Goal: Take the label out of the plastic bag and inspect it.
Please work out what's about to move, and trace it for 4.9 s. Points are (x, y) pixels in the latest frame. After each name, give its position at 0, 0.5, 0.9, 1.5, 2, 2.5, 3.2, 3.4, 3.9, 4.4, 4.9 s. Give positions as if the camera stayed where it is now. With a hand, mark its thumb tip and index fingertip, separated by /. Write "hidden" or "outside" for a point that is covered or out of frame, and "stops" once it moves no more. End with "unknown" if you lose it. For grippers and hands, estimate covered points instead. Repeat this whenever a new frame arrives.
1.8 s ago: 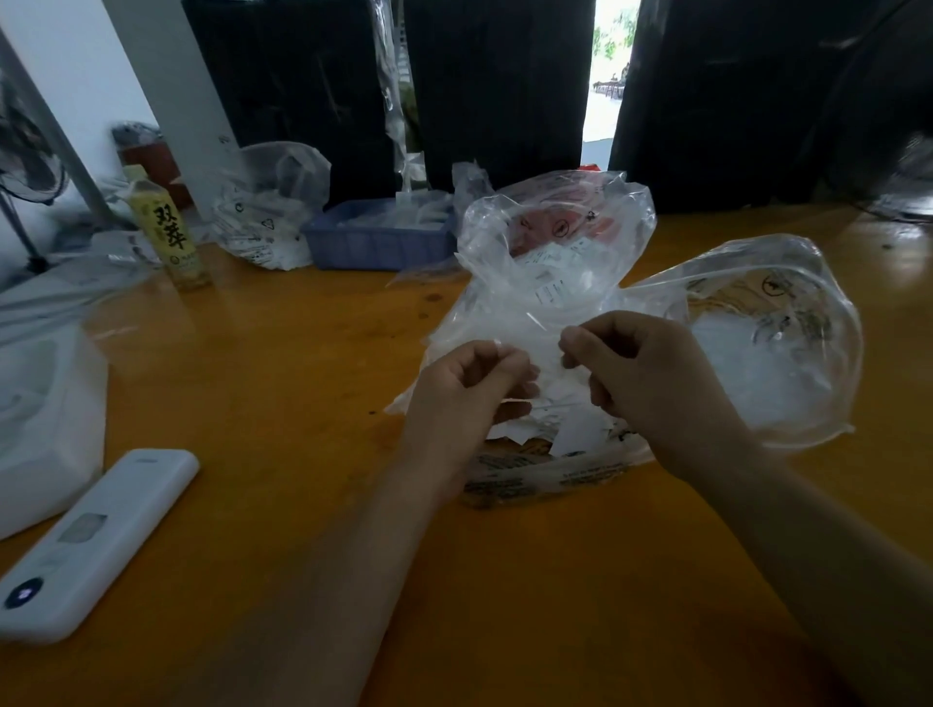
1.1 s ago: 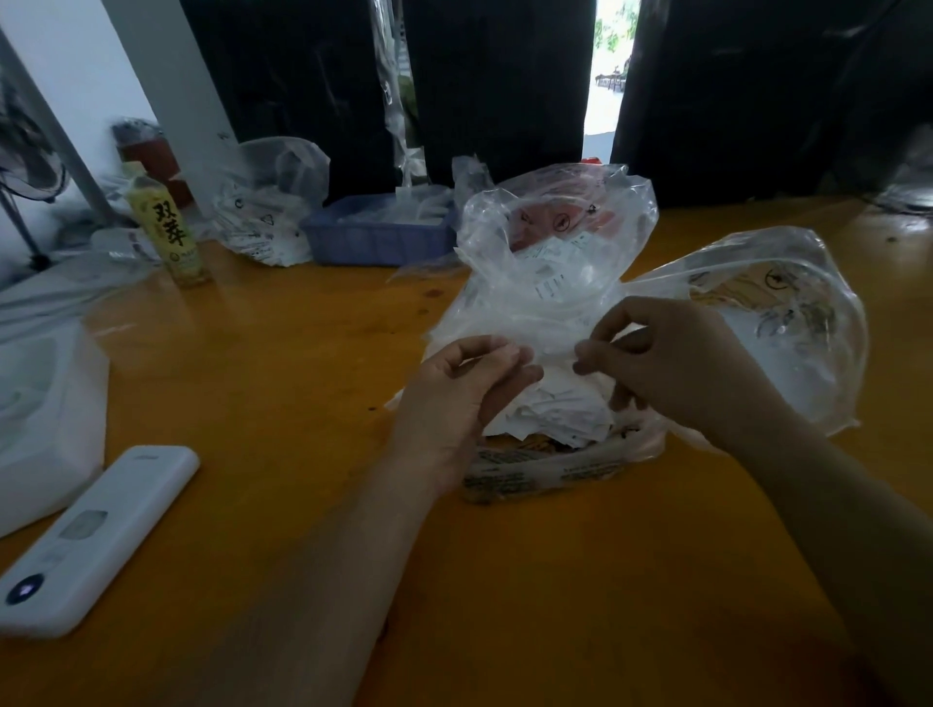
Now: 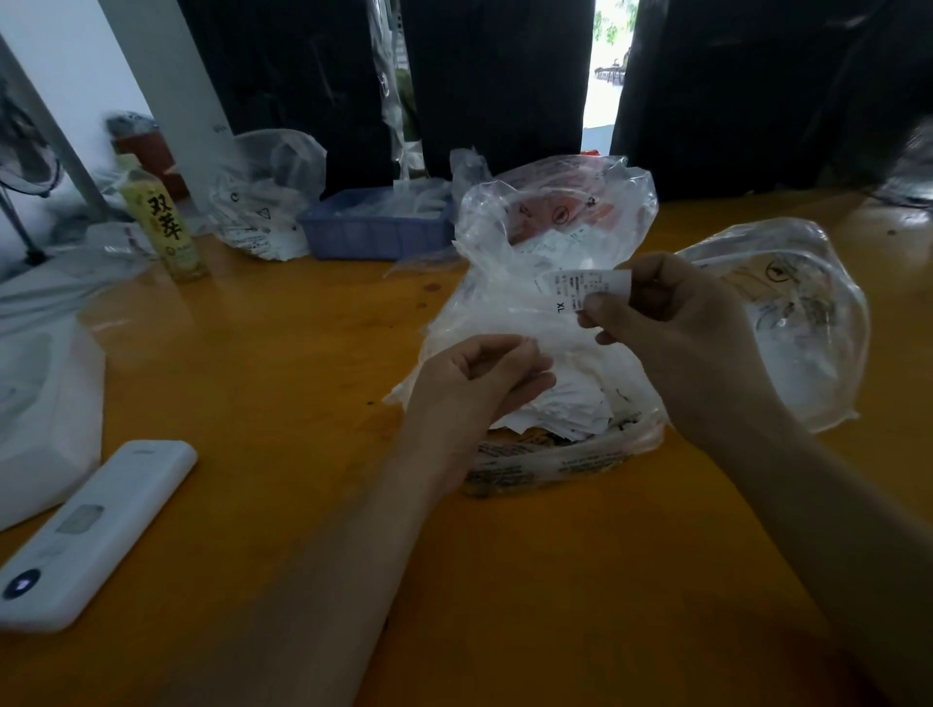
white printed label: (592, 290) (573, 326) (572, 340) (568, 343) (561, 342) (554, 341) (554, 343) (552, 347) (533, 352) (513, 367) (528, 359)
left hand: (526, 342)/(530, 342) (539, 354)/(528, 339) (531, 356)/(525, 339) (531, 357)/(520, 342) (534, 361)/(519, 345) (537, 367)/(519, 342) (540, 375)/(520, 343) (530, 354)/(521, 340) (536, 368)/(528, 345) (554, 383)/(538, 343) (544, 356)/(534, 335)
right hand: (592, 299)/(598, 292) (583, 322)/(571, 305) (591, 322)/(569, 316) (588, 328)/(568, 323) (577, 327)/(565, 321) (574, 321)/(578, 321) (566, 334)/(576, 332) (564, 341)/(575, 332) (551, 341)/(564, 339) (541, 350)/(557, 348) (550, 346)/(565, 348)

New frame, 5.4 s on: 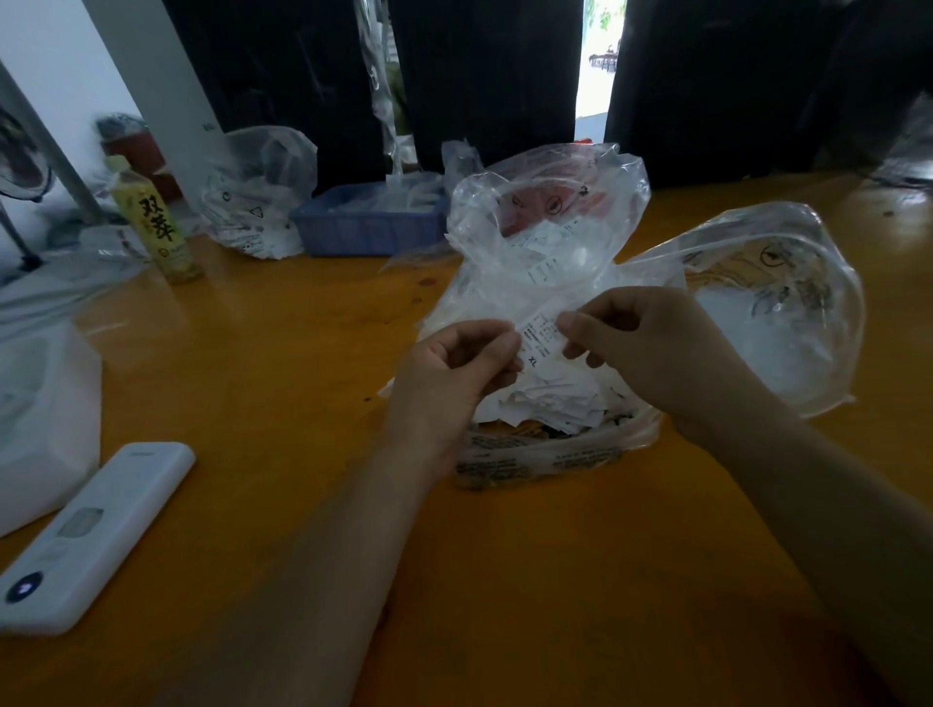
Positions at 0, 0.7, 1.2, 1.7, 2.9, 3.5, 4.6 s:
small clear plastic pouch: (536, 341) (563, 308) hidden hidden hidden hidden hidden
white printed label: (536, 341) (562, 311) hidden hidden hidden hidden hidden
small clear plastic pouch: hidden hidden hidden hidden (537, 341) (478, 339) (492, 341)
left hand: (514, 340)/(512, 330) (535, 354)/(519, 331) (521, 346)/(529, 345) (554, 400)/(554, 402) (517, 331)/(532, 340) (494, 340)/(486, 320) (499, 331)/(505, 327)
right hand: (562, 309)/(570, 340) (581, 277)/(585, 299) (663, 222)/(650, 233) (698, 309)/(715, 334) (558, 324)/(562, 341) (533, 393)/(509, 361) (578, 312)/(576, 307)

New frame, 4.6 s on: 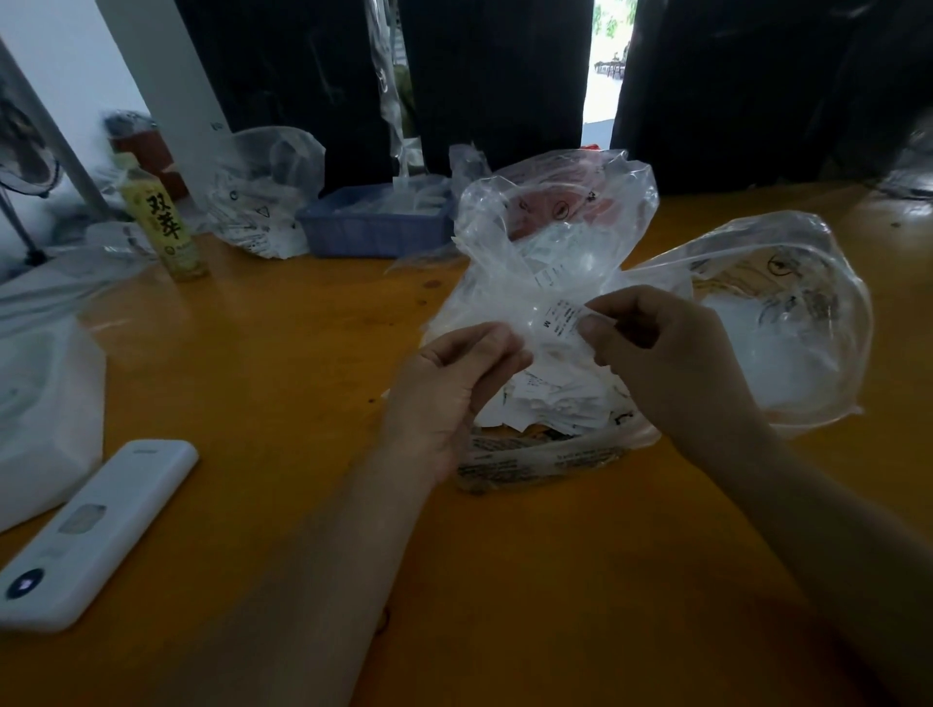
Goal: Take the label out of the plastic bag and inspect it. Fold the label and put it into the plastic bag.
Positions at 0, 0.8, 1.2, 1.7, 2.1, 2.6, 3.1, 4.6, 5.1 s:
small clear plastic pouch: (499, 346) (509, 353) (527, 360) (525, 370) (568, 217) hidden hidden hidden hidden
white printed label: (569, 318) (565, 339) (543, 355) (522, 379) (568, 217) hidden hidden hidden hidden
small clear plastic pouch: hidden hidden hidden hidden hidden hidden (689, 300) (549, 381) (538, 374)
left hand: (506, 335)/(511, 331) (515, 334)/(521, 334) (532, 341)/(533, 335) (532, 341)/(540, 337) (484, 305)/(516, 327) (481, 319)/(519, 338) (487, 327)/(520, 346) (550, 380)/(552, 367) (538, 376)/(538, 363)
right hand: (585, 318)/(583, 313) (581, 332)/(576, 327) (567, 330)/(580, 299) (545, 347)/(556, 321) (591, 235)/(582, 241) (707, 316)/(724, 337) (716, 266)/(717, 306) (570, 361)/(580, 402) (616, 407)/(605, 402)

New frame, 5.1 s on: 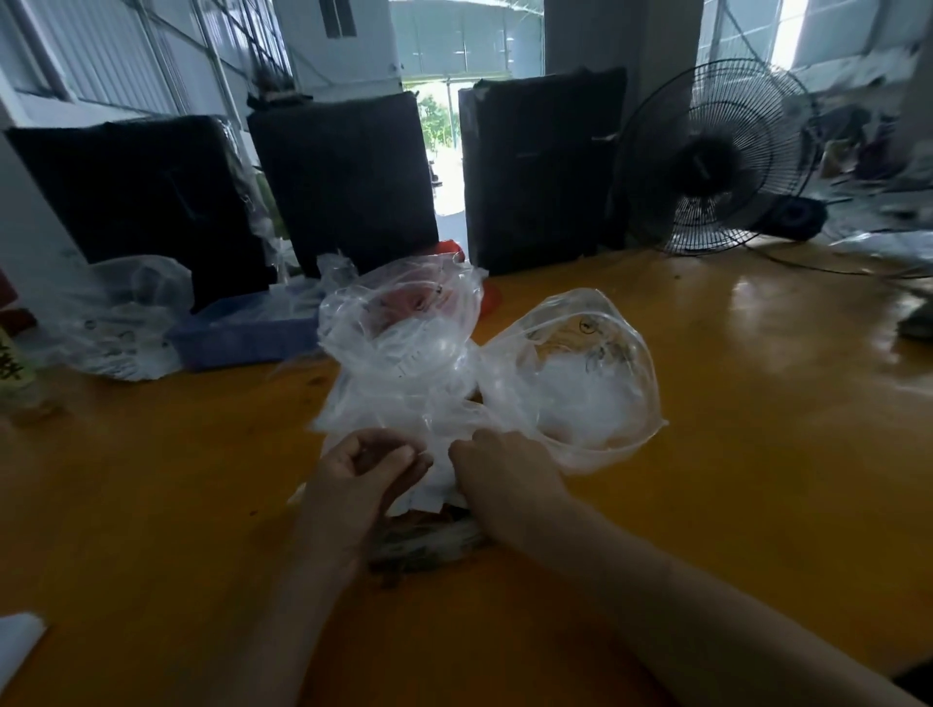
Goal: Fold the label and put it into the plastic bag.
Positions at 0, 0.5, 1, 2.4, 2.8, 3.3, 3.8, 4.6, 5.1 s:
small clear plastic pouch: (405, 453) (432, 437) (425, 441) (424, 442) (431, 447) (432, 445) (426, 447) (338, 448) (298, 449)
white printed label: hidden hidden hidden (461, 421) (452, 445) (436, 448) (428, 450) (340, 449) (301, 449)
left hand: (406, 456)/(403, 444) (432, 430)/(441, 425) (423, 430)/(430, 425) (419, 429)/(430, 426) (427, 436)/(435, 426) (425, 434)/(433, 424) (418, 424)/(433, 421) (363, 415)/(399, 422) (284, 434)/(256, 429)
right hand: (477, 468)/(470, 465) (481, 454)/(478, 444) (461, 453)/(464, 430) (465, 402)/(455, 396) (446, 425)/(443, 396) (447, 418)/(452, 401) (425, 437)/(436, 444) (463, 371)/(456, 374) (410, 427)/(409, 434)

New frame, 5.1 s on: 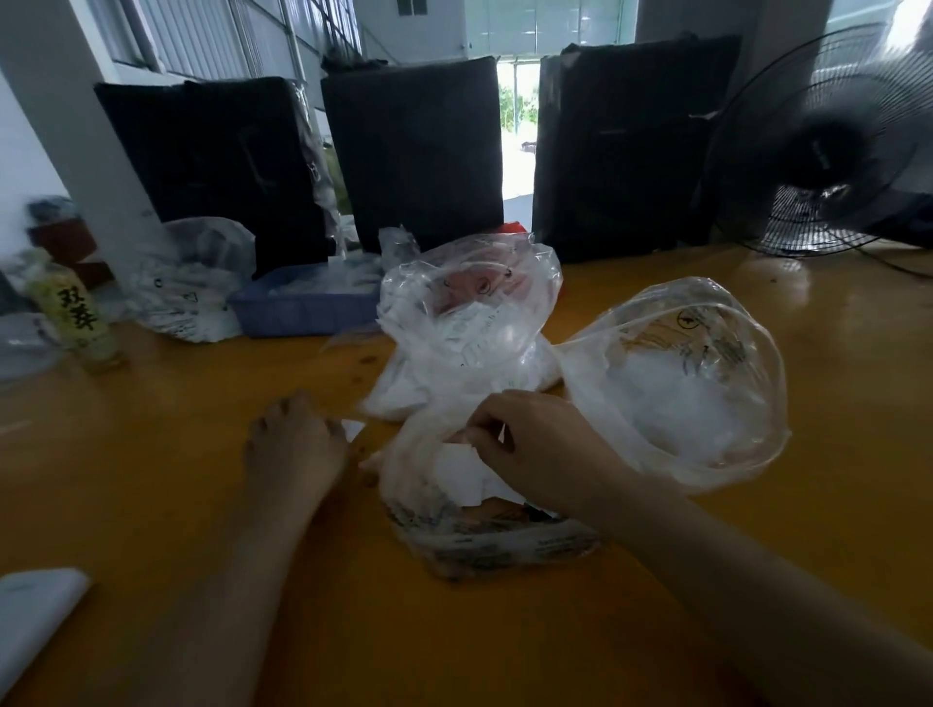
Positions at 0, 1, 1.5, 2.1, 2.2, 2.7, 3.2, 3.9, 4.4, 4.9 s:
small clear plastic pouch: hidden hidden hidden (502, 404) (488, 413) (448, 438) (454, 439) (460, 442) stops
left hand: (334, 413)/(307, 404) (469, 329)/(452, 304) (442, 304)/(448, 301) (493, 391)/(488, 390) (474, 401)/(478, 394) (450, 432)/(450, 413) (453, 439)/(456, 419) (455, 428)/(468, 428) (458, 430)/(471, 434) (458, 435)/(455, 435)
right hand: (471, 423)/(469, 431) (657, 411)/(652, 417) (665, 395)/(665, 409) (514, 381)/(506, 369) (503, 389)/(495, 375) (509, 462)/(505, 444) (519, 387)/(527, 412) (560, 388)/(559, 381) (543, 400)/(546, 392) (537, 396)/(545, 392)

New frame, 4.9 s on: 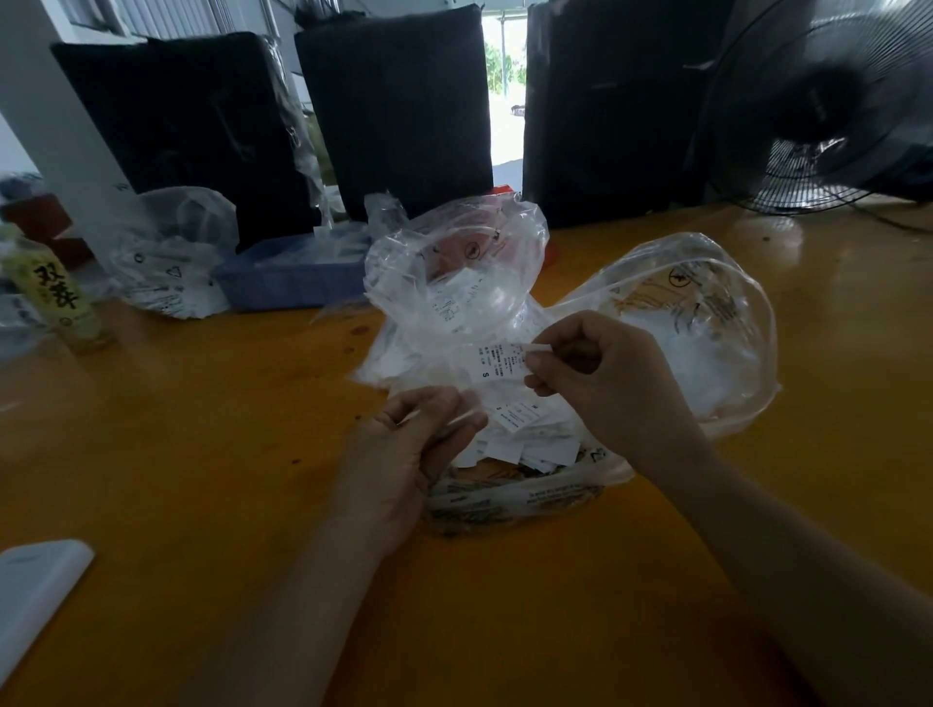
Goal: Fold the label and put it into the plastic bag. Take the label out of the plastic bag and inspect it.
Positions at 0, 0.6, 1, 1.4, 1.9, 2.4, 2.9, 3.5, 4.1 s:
white printed label: (509, 361) (515, 358) (514, 360) (503, 376) (504, 372) (495, 389) (490, 391) (493, 400) (505, 404)
left hand: (452, 397)/(450, 397) (452, 398)/(455, 382) (455, 398)/(461, 385) (449, 390)/(462, 390) (452, 389)/(466, 392) (452, 388)/(466, 394) (471, 397)/(463, 390) (470, 397)/(465, 391) (473, 405)/(465, 393)
right hand: (530, 355)/(538, 351) (535, 348)/(541, 347) (535, 352)/(540, 348) (524, 367)/(529, 364) (529, 365)/(534, 363) (522, 367)/(527, 364) (514, 373)/(519, 370) (515, 379)/(517, 377) (524, 382)/(526, 379)

